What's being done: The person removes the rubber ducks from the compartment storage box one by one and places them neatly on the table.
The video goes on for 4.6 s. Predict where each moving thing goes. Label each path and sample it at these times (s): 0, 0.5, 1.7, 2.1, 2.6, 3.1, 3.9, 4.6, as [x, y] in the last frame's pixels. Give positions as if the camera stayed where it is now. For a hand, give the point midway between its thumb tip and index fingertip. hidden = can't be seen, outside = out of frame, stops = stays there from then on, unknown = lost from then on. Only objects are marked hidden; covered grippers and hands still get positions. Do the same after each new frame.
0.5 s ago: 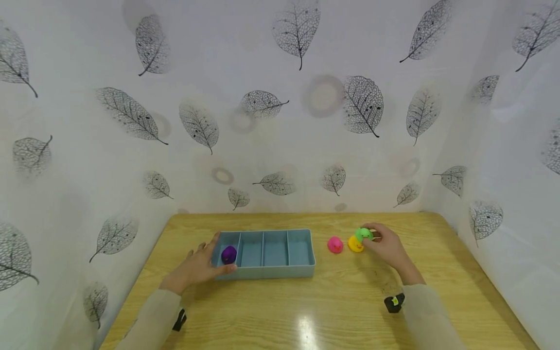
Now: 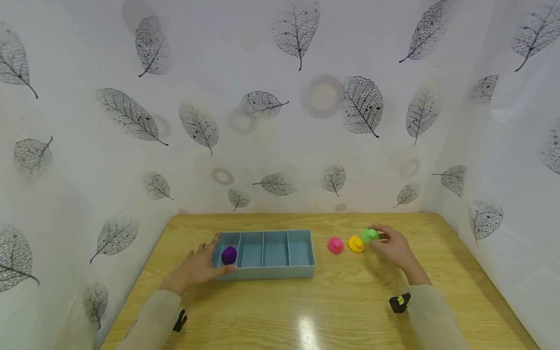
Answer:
right hand: [370, 234] [376, 237] [375, 242] [374, 242] [374, 243] [378, 237] [357, 223] [325, 221]

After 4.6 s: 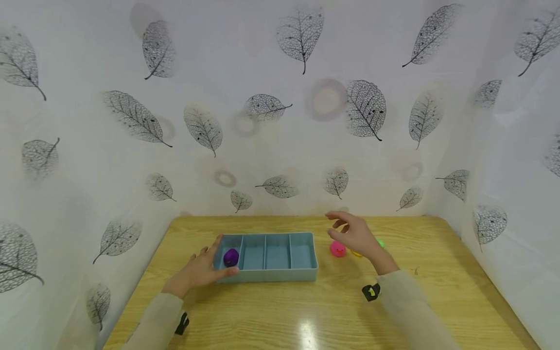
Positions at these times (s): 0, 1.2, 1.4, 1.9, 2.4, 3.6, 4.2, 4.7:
right hand: [327, 224] [276, 235] [269, 238] [255, 243] [244, 244] [231, 250] [229, 252] [227, 255]

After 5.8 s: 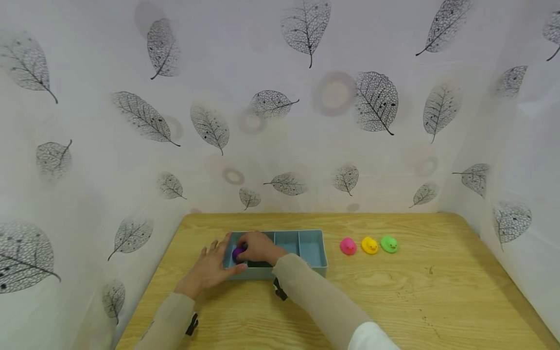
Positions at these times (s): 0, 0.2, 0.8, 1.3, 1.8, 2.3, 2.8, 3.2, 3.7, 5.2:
purple rubber duck: [239, 253] [239, 252] [238, 249] [238, 242] [245, 239] [254, 238] [271, 233] [284, 228] [298, 226] [348, 220]
right hand: [236, 254] [236, 253] [236, 252] [236, 245] [241, 243] [249, 243] [265, 238] [279, 231] [295, 227] [346, 221]

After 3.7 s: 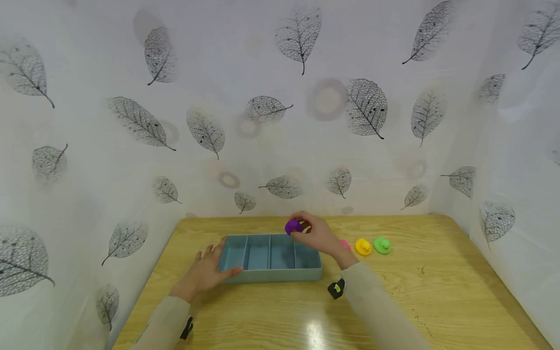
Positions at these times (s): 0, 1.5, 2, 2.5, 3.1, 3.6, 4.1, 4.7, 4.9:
purple rubber duck: [293, 227] [342, 222] [361, 221] [376, 223] [395, 230] [401, 235] [402, 243] stops
right hand: [289, 229] [340, 222] [360, 221] [376, 222] [393, 231] [399, 237] [402, 243] stops

